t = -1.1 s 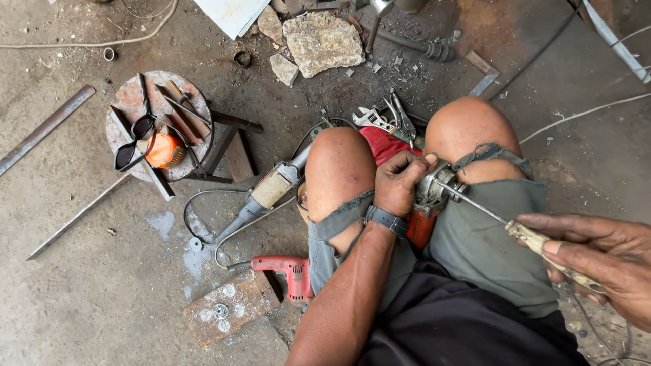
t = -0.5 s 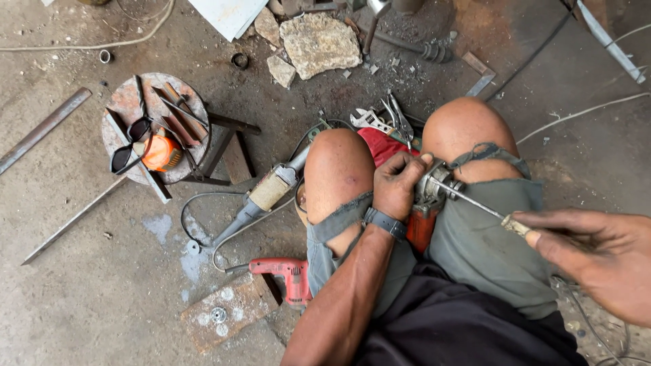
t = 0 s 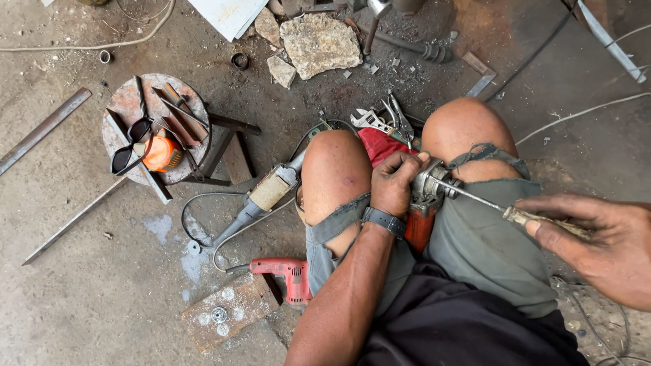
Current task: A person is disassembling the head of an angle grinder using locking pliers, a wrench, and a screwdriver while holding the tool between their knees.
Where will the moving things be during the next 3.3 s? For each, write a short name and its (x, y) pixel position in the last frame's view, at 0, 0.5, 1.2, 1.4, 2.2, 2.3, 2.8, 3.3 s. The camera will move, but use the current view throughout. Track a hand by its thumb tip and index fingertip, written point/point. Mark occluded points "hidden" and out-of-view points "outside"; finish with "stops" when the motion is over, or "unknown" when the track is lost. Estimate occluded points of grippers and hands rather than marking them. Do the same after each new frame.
long screwdriver with worn cream handle: (514, 215) (514, 216) (517, 209) (519, 205) (522, 204) (522, 205) (539, 191) (535, 199)
right hand: (530, 221)/(519, 202) (530, 233)/(524, 209) (533, 219)/(548, 217) (528, 223)/(538, 204) (515, 214)/(541, 204) (521, 214)/(537, 205) (524, 197)/(526, 185) (499, 199)/(501, 189)

